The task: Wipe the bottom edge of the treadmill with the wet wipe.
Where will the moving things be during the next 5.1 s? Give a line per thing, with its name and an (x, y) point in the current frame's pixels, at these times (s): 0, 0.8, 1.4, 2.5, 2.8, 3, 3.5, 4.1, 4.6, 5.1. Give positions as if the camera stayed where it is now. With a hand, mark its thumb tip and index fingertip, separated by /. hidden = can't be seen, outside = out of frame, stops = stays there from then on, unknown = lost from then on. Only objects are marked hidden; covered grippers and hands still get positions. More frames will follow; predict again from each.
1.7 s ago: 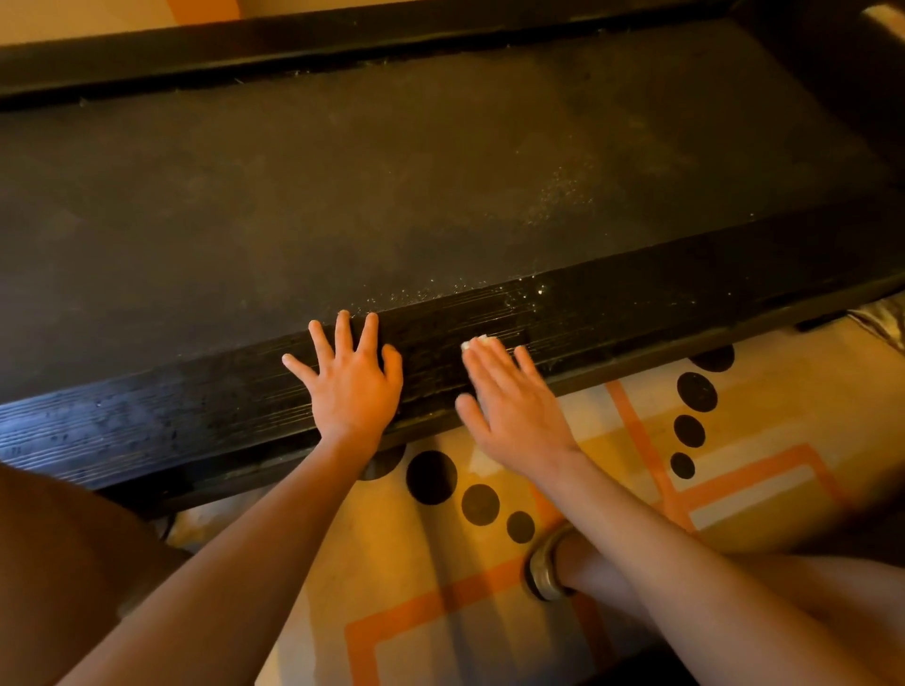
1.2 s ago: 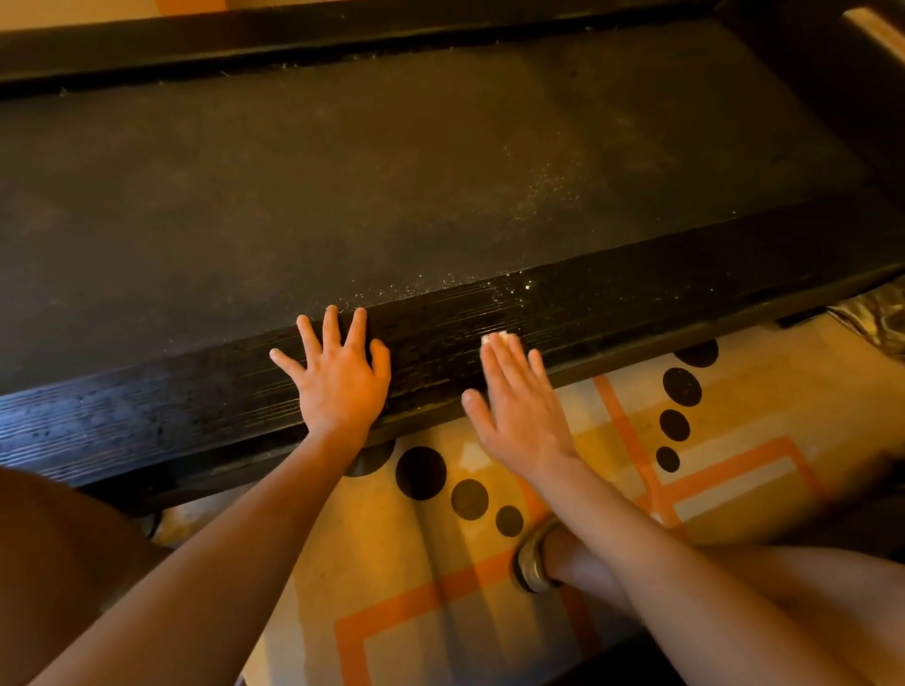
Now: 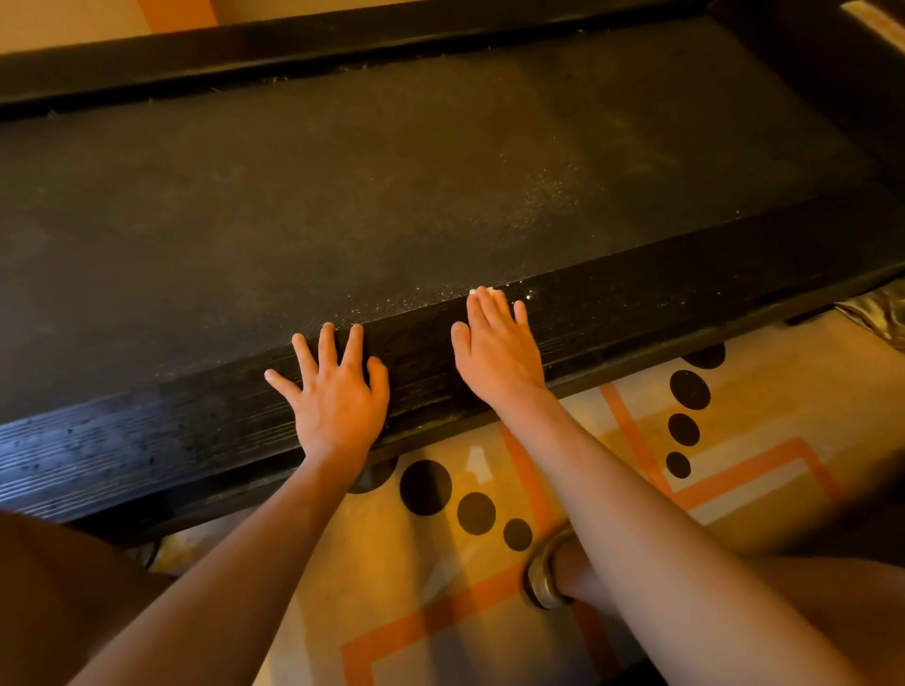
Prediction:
white wet wipe: (481, 291) (446, 319) (480, 308) (465, 338) (492, 333) (485, 336) (517, 341) (468, 306) (493, 293) (468, 308)
right hand: (458, 319)/(474, 288) (419, 361)/(437, 317) (447, 346)/(469, 307) (440, 391)/(457, 341) (458, 384)/(477, 334) (464, 385)/(478, 336) (473, 390)/(504, 342) (437, 342)/(463, 303) (450, 328)/(482, 291) (441, 349)/(462, 304)

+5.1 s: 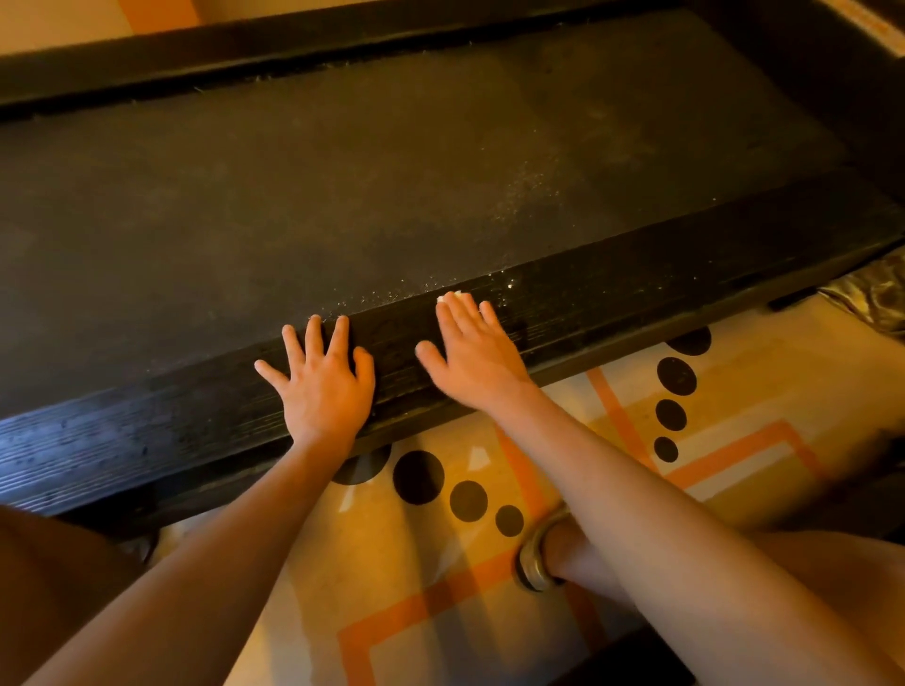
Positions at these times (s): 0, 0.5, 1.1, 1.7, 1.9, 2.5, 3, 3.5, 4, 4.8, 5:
white wet wipe: (451, 297) (488, 267) (446, 310) (463, 308) (489, 292) (479, 302) (485, 309) (485, 329) (527, 317) (494, 341) (530, 322)
right hand: (425, 337)/(446, 294) (452, 295)/(480, 267) (422, 350)/(441, 306) (430, 348)/(452, 307) (458, 325)/(482, 290) (456, 341)/(471, 301) (451, 351)/(470, 309) (465, 374)/(479, 327) (492, 359)/(514, 318) (463, 396)/(485, 341) (493, 369)/(521, 322)

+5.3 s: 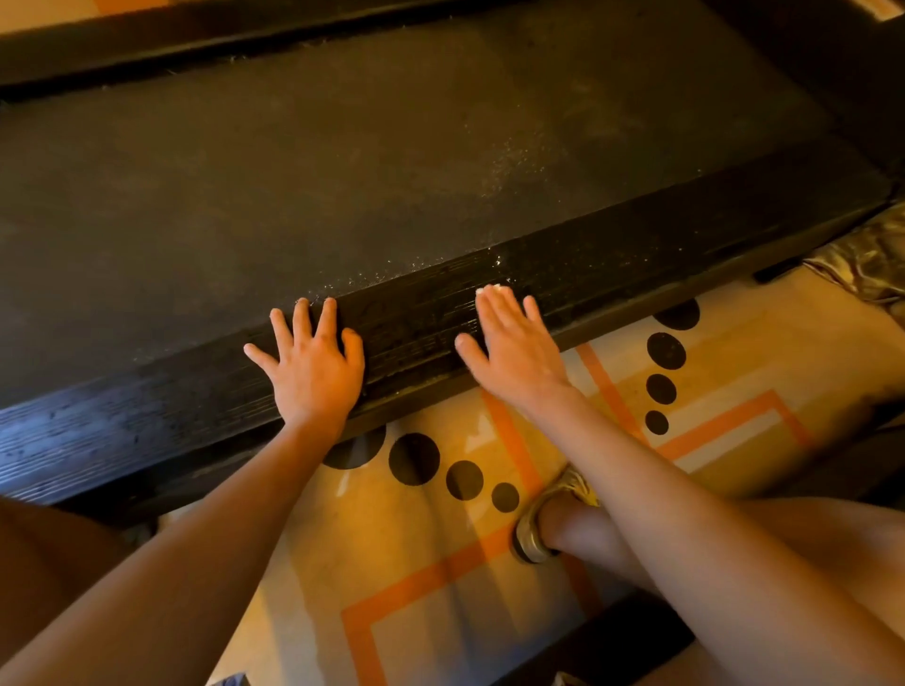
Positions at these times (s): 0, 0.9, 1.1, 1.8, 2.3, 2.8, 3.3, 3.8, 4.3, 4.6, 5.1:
white wet wipe: (491, 289) (458, 267) (484, 252) (487, 268) (488, 281) (504, 284) (493, 308) (521, 291) (490, 251) (482, 261) (498, 247)
right hand: (462, 330)/(481, 287) (434, 310)/(452, 266) (442, 289)/(469, 255) (449, 313)/(472, 271) (467, 330)/(481, 281) (470, 338)/(491, 286) (474, 364)/(488, 308) (487, 340)/(507, 294) (458, 292)/(483, 251) (454, 304)/(477, 260) (453, 286)/(486, 251)

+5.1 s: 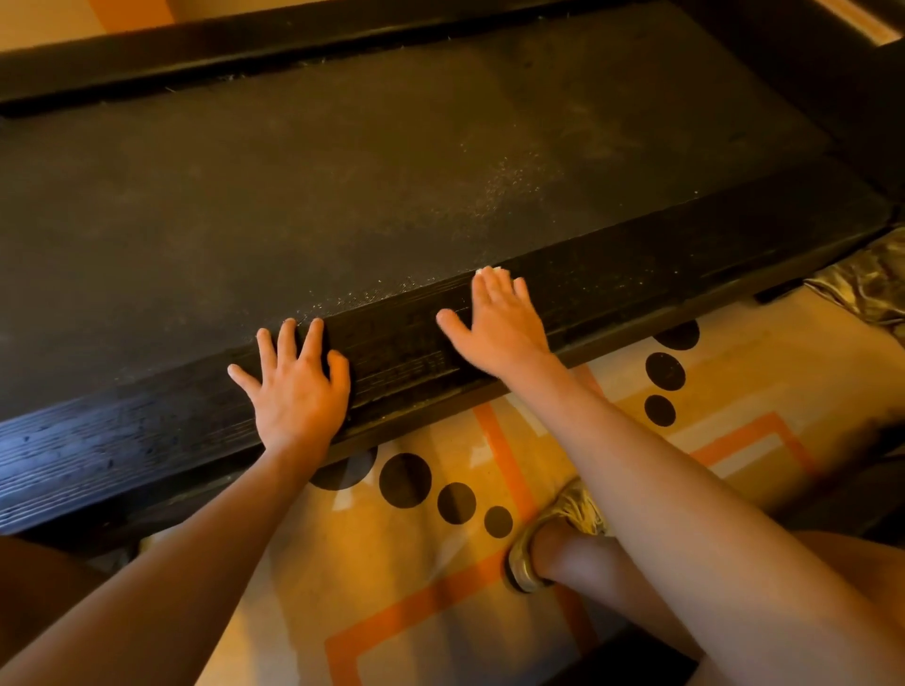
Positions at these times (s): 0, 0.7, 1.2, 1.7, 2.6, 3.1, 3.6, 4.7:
white wet wipe: (488, 270) (447, 294) (447, 311) (508, 270) (502, 312) (513, 304) (515, 307) (505, 274)
left hand: (334, 350)/(315, 320) (334, 351)/(315, 320) (330, 352)/(311, 324) (421, 341)/(402, 311) (428, 336)/(397, 303) stops
right hand: (441, 310)/(477, 273) (418, 326)/(439, 292) (429, 351)/(437, 311) (483, 306)/(496, 270) (485, 366)/(490, 315) (496, 357)/(500, 305) (495, 356)/(501, 307) (484, 316)/(493, 273)

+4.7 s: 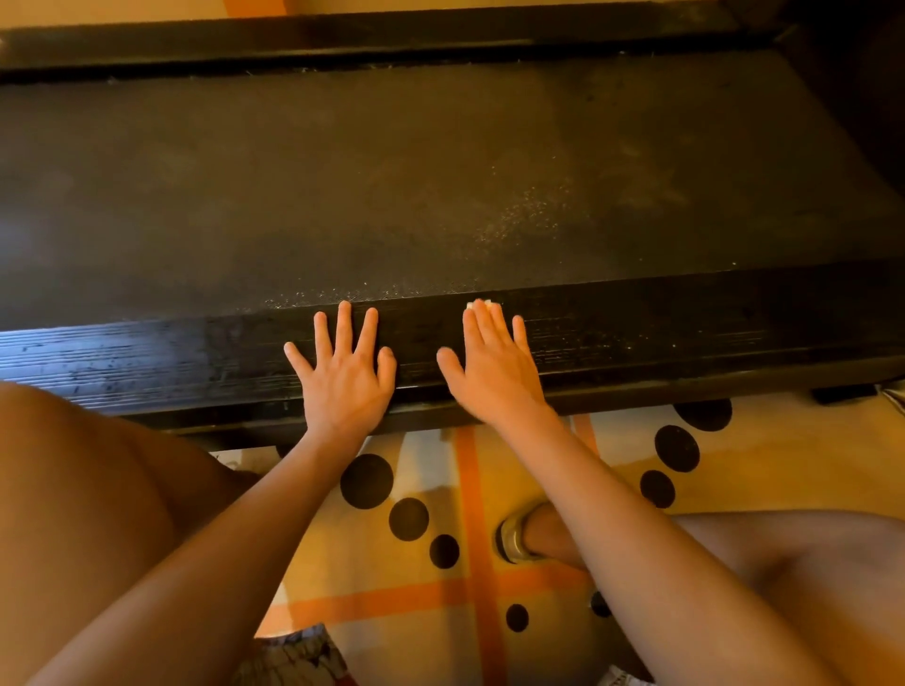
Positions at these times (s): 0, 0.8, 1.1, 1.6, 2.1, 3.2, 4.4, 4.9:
white wet wipe: (481, 304) (469, 296) (475, 312) (484, 307) (477, 322) (453, 345) (507, 314) (499, 328)
right hand: (446, 341)/(472, 300) (444, 329)/(463, 291) (433, 352)/(461, 310) (439, 346)/(472, 305) (437, 366)/(464, 319) (427, 400)/(443, 344) (472, 363)/(495, 314) (462, 385)/(484, 329)

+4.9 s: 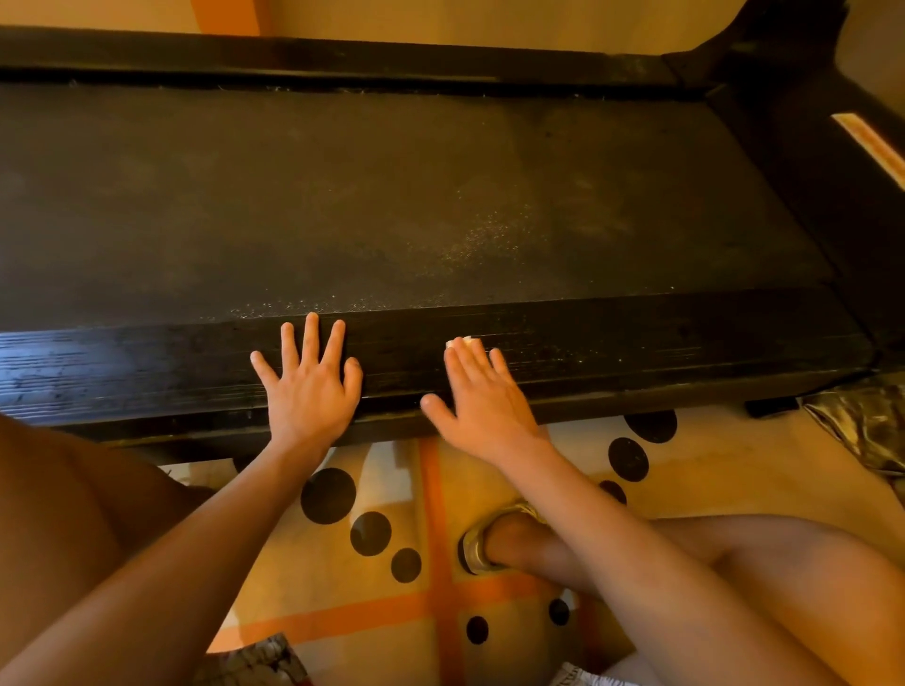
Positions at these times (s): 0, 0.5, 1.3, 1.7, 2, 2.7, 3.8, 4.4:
white wet wipe: (461, 341) (436, 356) (478, 302) (494, 302) (468, 320) (459, 334) (459, 355) (492, 346)
right hand: (426, 394)/(448, 342) (405, 407)/(428, 354) (440, 337)/(466, 302) (460, 332)/(485, 300) (442, 350)/(461, 315) (421, 373)/(445, 334) (433, 407)/(452, 354) (461, 398)/(484, 346)

